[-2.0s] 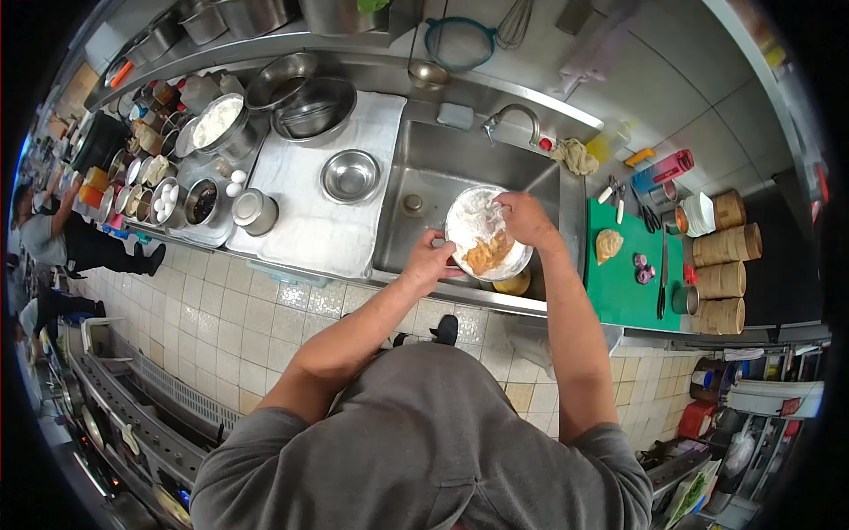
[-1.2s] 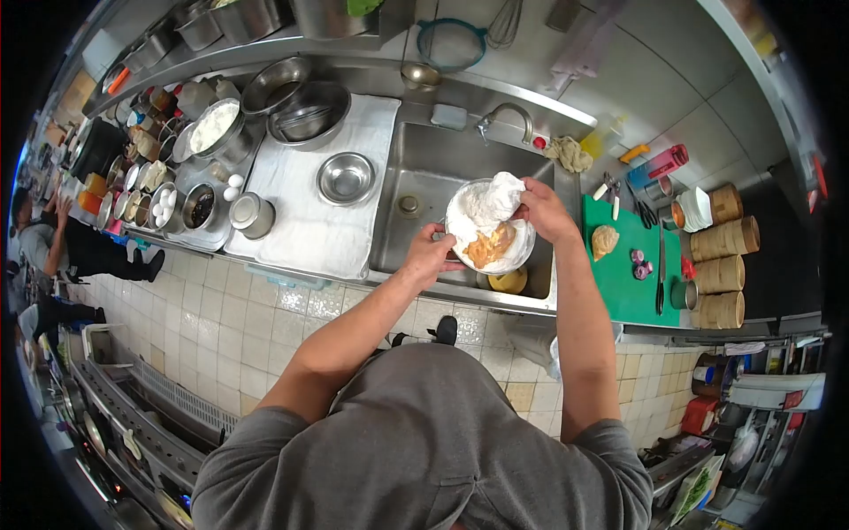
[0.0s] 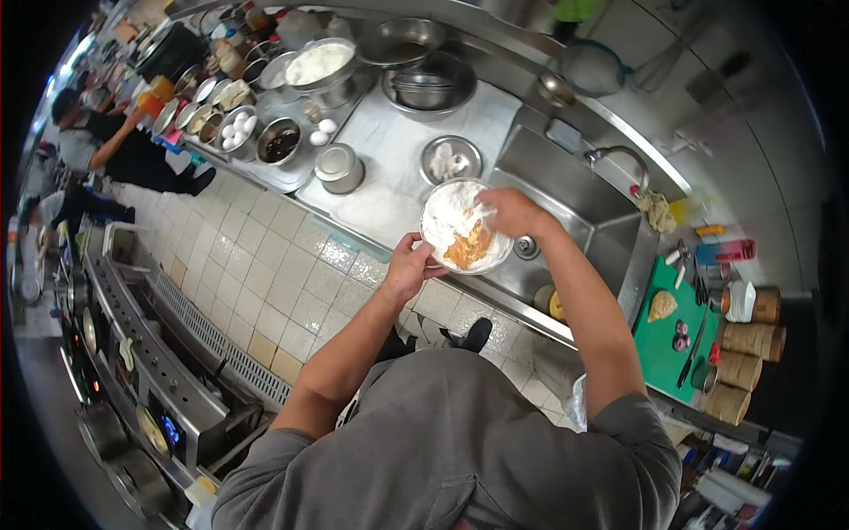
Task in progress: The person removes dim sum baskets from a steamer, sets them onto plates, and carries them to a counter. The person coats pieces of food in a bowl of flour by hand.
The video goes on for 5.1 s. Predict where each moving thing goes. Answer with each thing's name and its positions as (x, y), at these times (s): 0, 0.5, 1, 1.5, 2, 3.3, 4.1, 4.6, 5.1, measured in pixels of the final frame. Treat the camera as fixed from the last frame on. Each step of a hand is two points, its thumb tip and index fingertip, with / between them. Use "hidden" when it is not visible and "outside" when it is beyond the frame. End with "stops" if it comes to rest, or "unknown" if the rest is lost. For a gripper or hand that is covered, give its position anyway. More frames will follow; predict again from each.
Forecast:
bowl of flour: (467, 227) (556, 253) (575, 263) (579, 271) (587, 281) (583, 276) stops
marinated meat slice: (464, 248) (571, 259) (603, 246) (572, 257) (575, 272) (615, 255) (573, 258) stops
marinated meat slice: (513, 252) (546, 262) (579, 273) hidden hidden (587, 295) stops
left hand: (435, 244)/(431, 238) (519, 260)/(516, 252) (543, 269)/(539, 257) (549, 275)/(544, 262) (557, 280)/(554, 270) (554, 276)/(549, 265) (547, 268)/(543, 259) stops
right hand: (487, 213)/(482, 197) (586, 253)/(587, 231) (607, 242)/(612, 230) (575, 262)/(575, 258) (579, 276)/(579, 270) (607, 265)/(613, 250) (582, 261)/(583, 243) (587, 255)/(591, 245) (591, 262)/(597, 250)

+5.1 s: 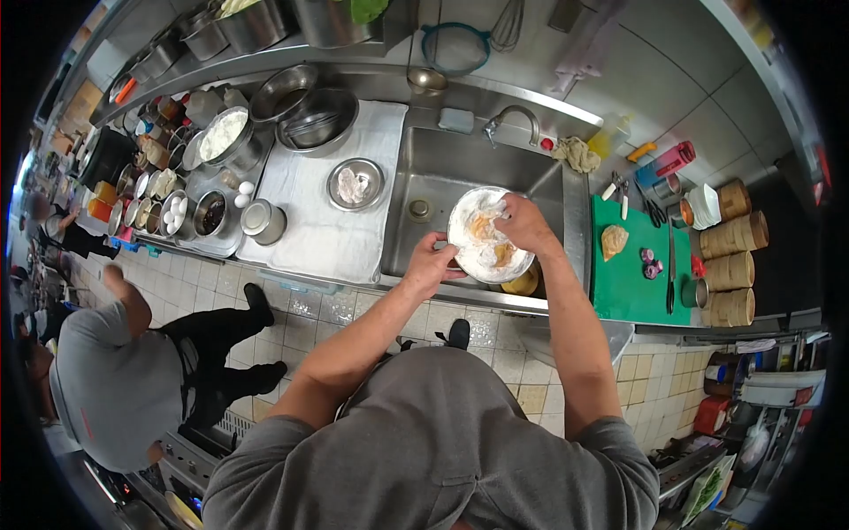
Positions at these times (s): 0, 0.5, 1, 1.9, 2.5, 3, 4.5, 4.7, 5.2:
bowl of flour: (491, 235) (492, 231) (483, 230) (452, 220) (387, 238) (411, 222) (499, 238) stops
marinated meat slice: (483, 224) (469, 226) (485, 211) (458, 203) (358, 182) (363, 188) stops
marinated meat slice: (503, 252) (499, 249) (495, 246) (465, 237) (403, 248) (424, 234) (493, 236) (509, 221) (502, 230)
left hand: (457, 246)/(454, 239) (459, 245)/(456, 236) (450, 240)/(448, 236) (422, 235)/(419, 231) (364, 260)/(362, 256) (386, 245)/(385, 242) (464, 247)/(463, 242) stops
right hand: (497, 221)/(501, 209) (480, 236)/(478, 229) (503, 209)/(496, 201) (469, 188)/(462, 177) (360, 167)/(353, 162) (431, 231)/(414, 221) (501, 241)/(503, 222) (510, 232)/(514, 217) (515, 238)/(510, 229)

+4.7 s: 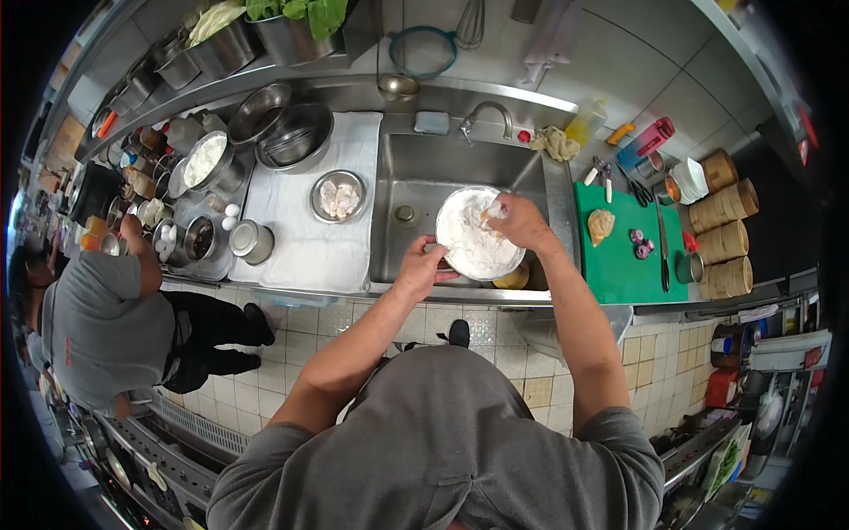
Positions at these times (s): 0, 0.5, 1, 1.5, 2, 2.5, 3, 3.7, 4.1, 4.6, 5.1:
marinated meat slice: (490, 216) (483, 225) (482, 229) (473, 232) (477, 225) (481, 218) (481, 214) (480, 219) (493, 210) (463, 227) (459, 221)
right hand: (491, 227)/(494, 211) (497, 232)/(491, 223) (505, 228)/(503, 217) (484, 232)/(480, 221) (483, 230)/(478, 207) (494, 209)/(496, 202) (493, 208)/(496, 202) (490, 223)/(488, 213) (504, 210)/(503, 205) (474, 231)/(470, 219) (474, 221)/(462, 208)

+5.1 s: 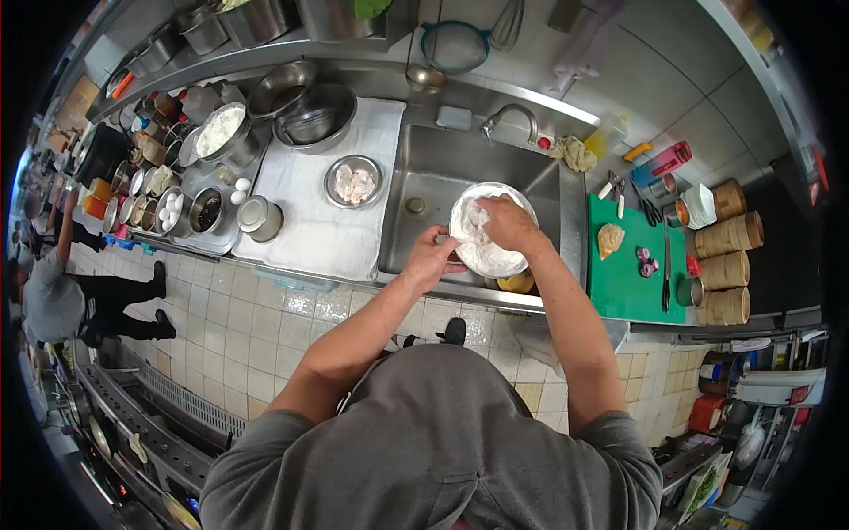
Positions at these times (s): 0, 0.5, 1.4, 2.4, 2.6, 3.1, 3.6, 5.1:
bowl of flour: (494, 229) (490, 224) (391, 239) (326, 249) stops
marinated meat slice: (476, 220) (491, 207) (385, 189) (354, 182) stops
small plastic meat bag: (609, 240) (609, 240) (609, 240) (609, 240) (609, 240) (613, 239) (542, 244) (303, 244)
left hand: (458, 239)/(456, 234) (455, 235)/(453, 230) (354, 267)/(352, 261) (332, 253)/(321, 244) (535, 245)/(533, 224) (613, 248)/(608, 236) (528, 234)/(537, 224) (283, 236)/(288, 236)
right hand: (492, 222)/(481, 207) (498, 216)/(498, 202) (388, 190)/(388, 178) (556, 270)/(558, 259) (608, 331)/(612, 322) (636, 347)/(640, 338) (570, 236)/(562, 227) (314, 248)/(312, 231)

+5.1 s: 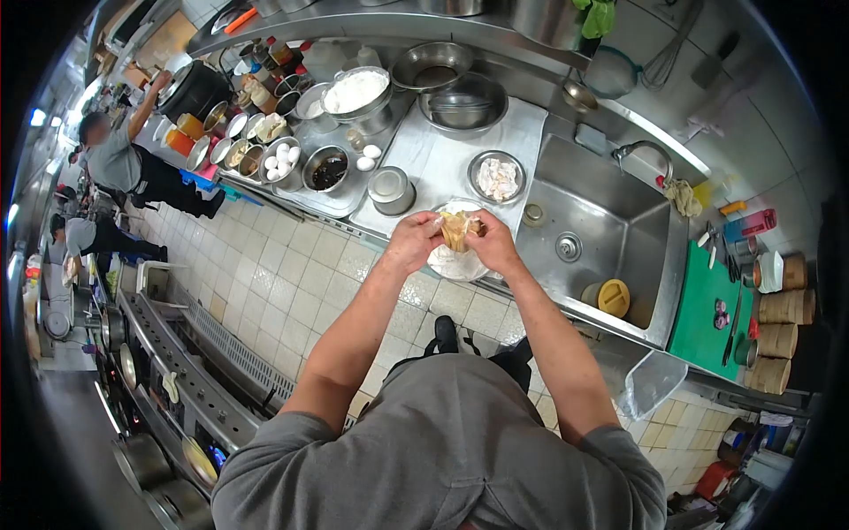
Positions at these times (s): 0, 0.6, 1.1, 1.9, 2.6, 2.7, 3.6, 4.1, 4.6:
bowl of flour: (459, 242) (459, 242) (459, 242) (459, 242) (459, 242) (459, 242) (549, 252) (651, 288) (656, 291)
small plastic meat bag: (455, 231) (440, 223) (428, 221) (678, 380) hidden hidden hidden hidden hidden
clump of marinated meat: hidden (470, 229) (453, 241) (460, 239) (460, 239) (460, 239) (550, 251) (650, 283) (665, 291)
small meat scrap: hidden hidden hidden (547, 271) (547, 271) (547, 271) (621, 253) hidden hidden
left hand: (439, 218)/(444, 219) (405, 208)/(413, 204) (396, 204)/(411, 196) (684, 357)/(686, 365) (449, 290)/(454, 286) (440, 282)/(443, 278) (529, 279)/(523, 267) (634, 300)/(630, 292) (642, 302)/(635, 293)
right hand: (466, 237)/(465, 219) (481, 231)/(480, 222) (477, 244)/(478, 230) (677, 412)/(677, 407) (600, 280)/(598, 272) (578, 269)/(574, 262) (631, 253)/(630, 242) (667, 296)/(660, 281) (679, 281)/(680, 268)

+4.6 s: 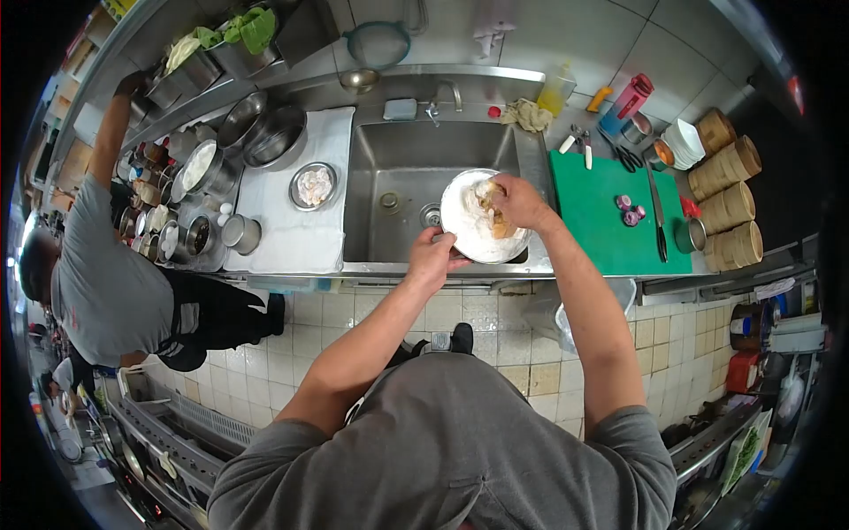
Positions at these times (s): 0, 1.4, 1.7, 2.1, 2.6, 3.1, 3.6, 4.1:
clump of marinated meat: (496, 212) (497, 217) (490, 223) (496, 211) (478, 207) (487, 226) (482, 231) (485, 208)
left hand: (454, 234)/(452, 229) (456, 232)/(454, 226) (454, 233)/(452, 228) (453, 233)/(451, 228) (451, 227)/(449, 223) (452, 230)/(453, 226) (443, 226)/(445, 223) (437, 223)/(440, 221)
right hand: (495, 193)/(493, 179) (492, 203)/(492, 192) (483, 217)/(484, 202) (494, 188)/(500, 187) (469, 224)/(473, 215) (488, 196)/(484, 187) (465, 216)/(463, 194) (478, 170)/(485, 159)

